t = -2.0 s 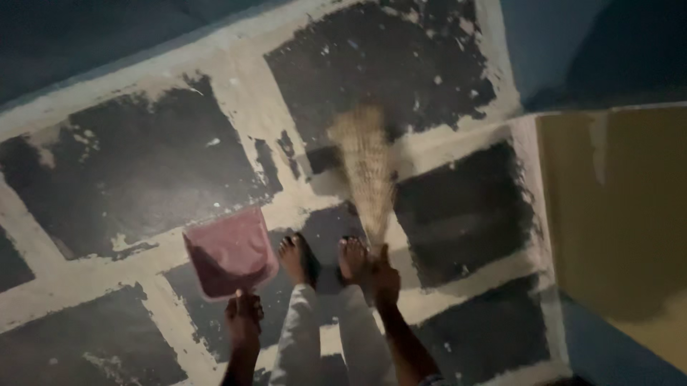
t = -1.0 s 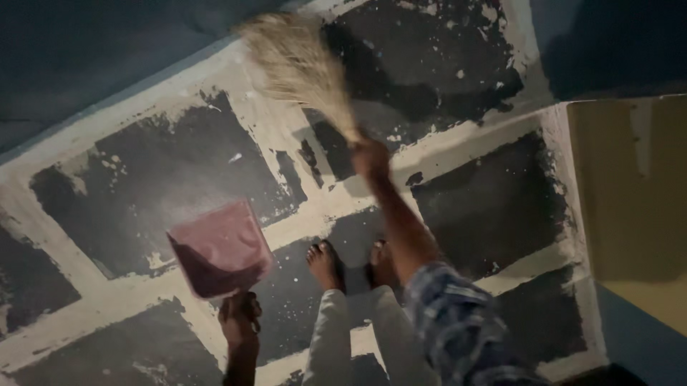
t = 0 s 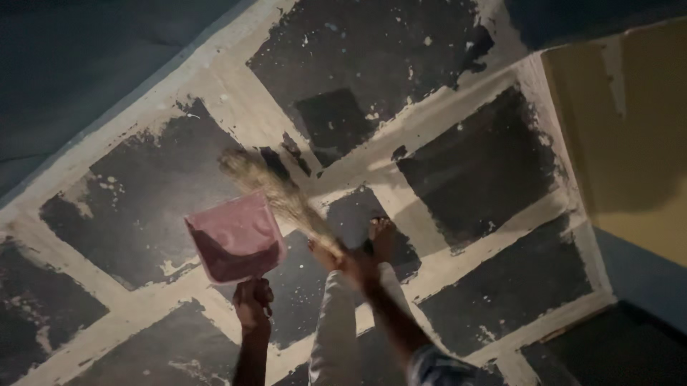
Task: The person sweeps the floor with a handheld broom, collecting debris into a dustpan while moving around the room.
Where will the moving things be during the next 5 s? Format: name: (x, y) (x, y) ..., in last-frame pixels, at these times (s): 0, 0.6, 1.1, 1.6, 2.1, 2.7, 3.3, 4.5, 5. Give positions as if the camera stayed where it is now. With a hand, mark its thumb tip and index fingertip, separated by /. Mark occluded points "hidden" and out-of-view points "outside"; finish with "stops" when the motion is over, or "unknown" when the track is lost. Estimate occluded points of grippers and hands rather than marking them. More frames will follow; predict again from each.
pink plastic dustpan: (235, 239) (241, 214) (237, 170) (279, 92) (277, 25) outside (292, 38) outside outside
straw hand broom: (286, 204) (398, 181) (296, 47) (444, 76) (407, 0) outside outside (427, 78) (431, 104)
left hand: (250, 279)/(260, 284) (243, 259)/(253, 263) (238, 212)/(247, 222) (276, 139)/(276, 145) (253, 62)/(253, 80) (253, 13)/(250, 27) (253, 53)/(251, 59) outside outside
right hand: (336, 255)/(338, 241) (405, 267)/(419, 244) (358, 98)/(366, 100) (422, 161)/(436, 149) (382, 98)/(398, 88) (375, 45)/(390, 46) (410, 32)/(426, 34) (362, 142)/(377, 143) (355, 155)/(345, 162)

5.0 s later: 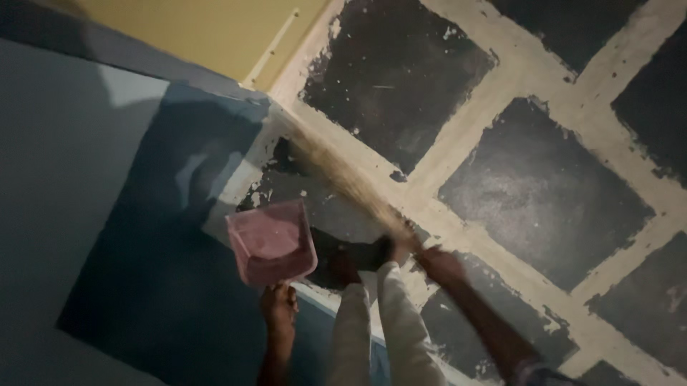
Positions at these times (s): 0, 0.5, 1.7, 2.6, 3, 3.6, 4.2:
pink plastic dustpan: (272, 244) (292, 235) (284, 165) (370, 38) outside outside outside
straw hand broom: (352, 191) (380, 218) (376, 94) (343, 141) (365, 118) (370, 101) (359, 129)
left hand: (283, 280)/(285, 278) (300, 273)/(303, 276) (278, 199)/(284, 204) (351, 73)/(347, 81) (383, 33)/(381, 39) outside (379, 9)/(380, 15)
right hand: (417, 257)/(425, 256) (450, 275)/(438, 251) (417, 165)/(422, 144) (370, 195)/(377, 178) (400, 175)/(405, 157) (413, 144)/(417, 123) (413, 186)/(415, 171)

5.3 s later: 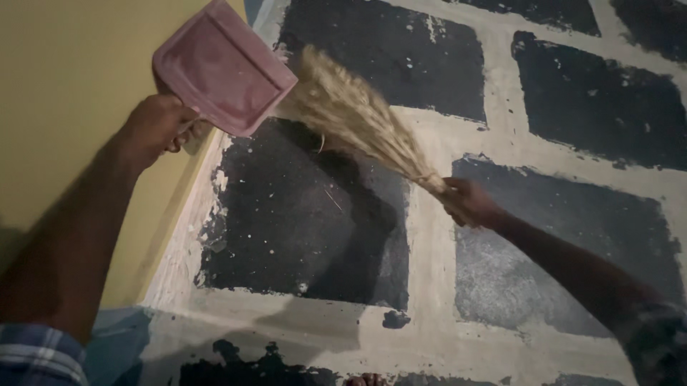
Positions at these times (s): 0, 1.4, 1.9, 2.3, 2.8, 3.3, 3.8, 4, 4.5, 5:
pink plastic dustpan: (222, 71) (280, 132) (260, 183) (268, 220) (274, 242) (251, 251) (233, 250) (250, 188) (285, 135) (268, 146)
straw hand broom: (365, 123) (414, 92) (429, 90) (345, 117) (406, 167) (469, 176) (466, 173) (466, 158) (294, 317) (340, 242)
left hand: (196, 109)/(195, 127) (255, 151)/(256, 158) (228, 194)/(217, 211) (231, 224)/(213, 240) (233, 245)/(212, 262) (214, 249)/(199, 268) (195, 252)/(179, 268) (205, 201)/(195, 216) (243, 159)/(230, 175) (226, 170)/(216, 186)
right hand: (439, 192)/(436, 194) (451, 199)/(460, 160) (447, 169)/(454, 137) (436, 187)/(417, 156) (498, 260)/(499, 222) (482, 255)/(502, 249) (473, 230)/(492, 210) (469, 237)/(485, 216) (376, 345)/(379, 318) (393, 287)/(405, 264)

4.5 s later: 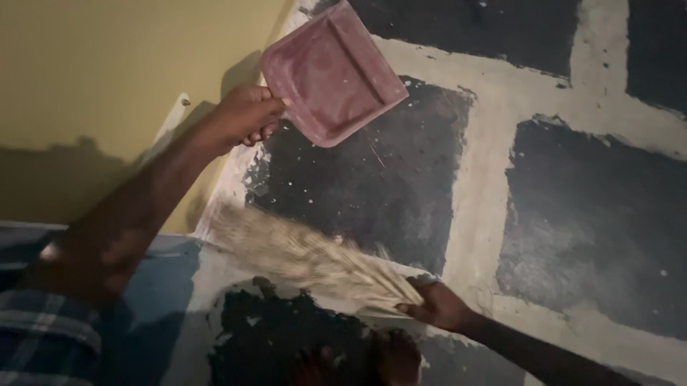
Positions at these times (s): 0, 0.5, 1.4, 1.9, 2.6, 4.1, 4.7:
pink plastic dustpan: (331, 77) (312, 90) (324, 88) (329, 182) (346, 173) (334, 158) (337, 170)
straw hand broom: (327, 268) (379, 201) (519, 108) (545, 193) (411, 225) (417, 197) (432, 221)
left hand: (285, 103)/(272, 119) (269, 114)/(258, 130) (283, 97)/(277, 110) (301, 182)/(297, 195) (334, 174)/(335, 180) (311, 165)/(307, 176) (306, 170)/(296, 186)
right hand: (406, 306)/(412, 281) (430, 252)/(446, 231) (559, 185)/(519, 174) (529, 233)/(550, 213) (446, 309)/(449, 263) (448, 260)/(451, 241) (469, 325)/(463, 281)

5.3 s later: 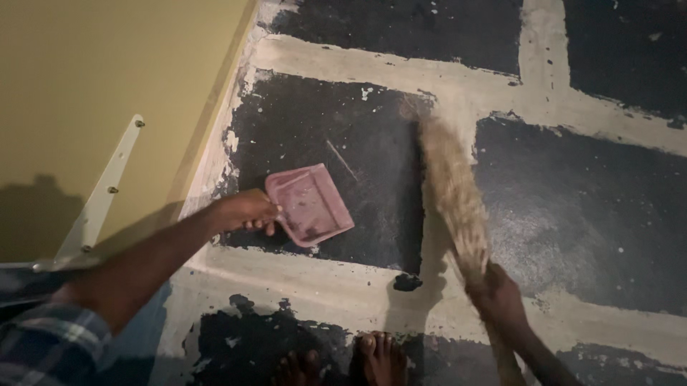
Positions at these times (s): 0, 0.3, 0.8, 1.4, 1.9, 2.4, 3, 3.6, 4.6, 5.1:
pink plastic dustpan: (307, 205) (316, 197) (324, 190) (294, 181) (300, 176) (308, 174) (275, 93) (282, 78) (277, 88) (290, 99)
straw hand broom: (462, 220) (389, 243) (413, 205) (471, 167) (378, 215) (411, 204) (459, 201) (303, 333) (406, 209) (361, 265)
left hand: (278, 210)/(277, 222) (296, 201)/(292, 212) (296, 198)/(287, 213) (265, 191)/(258, 205) (286, 181)/(281, 192) (280, 183)/(272, 198) (235, 118)/(237, 134) (249, 108)/(256, 118) (243, 115)/(246, 125) (253, 125)/(256, 136)
right hand: (468, 275)/(478, 273) (428, 321)/(426, 296) (446, 305)/(450, 273) (467, 221)/(482, 209) (415, 280)/(420, 253) (440, 298)/(436, 266) (467, 303)/(481, 268) (380, 355)/(370, 333) (450, 255)/(437, 254) (440, 308)/(431, 274)

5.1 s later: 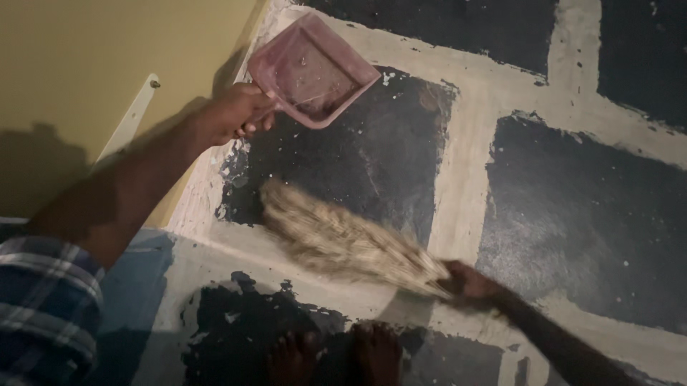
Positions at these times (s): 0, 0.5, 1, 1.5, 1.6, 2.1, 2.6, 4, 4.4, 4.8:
pink plastic dustpan: (311, 72) (308, 39) (312, 21) (320, 35) (320, 36) (308, 75) (307, 146) (323, 184) (314, 186) (305, 181)
straw hand broom: (365, 252) (465, 179) (487, 95) (413, 126) (425, 142) (480, 150) (470, 111) (400, 238) (389, 247) (472, 202)
left hand: (270, 96)/(273, 108) (266, 70)/(271, 82) (280, 58)/(282, 72) (282, 58)/(284, 73) (284, 60)/(286, 75) (271, 97)/(267, 116) (270, 153)/(259, 166) (301, 185)/(293, 198) (300, 184)/(293, 200) (271, 181)/(263, 194)
right hand: (441, 301)/(434, 267) (439, 289)/(440, 273) (366, 323)/(373, 311) (361, 339)/(368, 322) (361, 338)/(369, 325) (362, 336)/(367, 327) (365, 335)/(373, 325) (441, 320)/(445, 306) (434, 349)/(434, 305) (475, 274)/(488, 252)

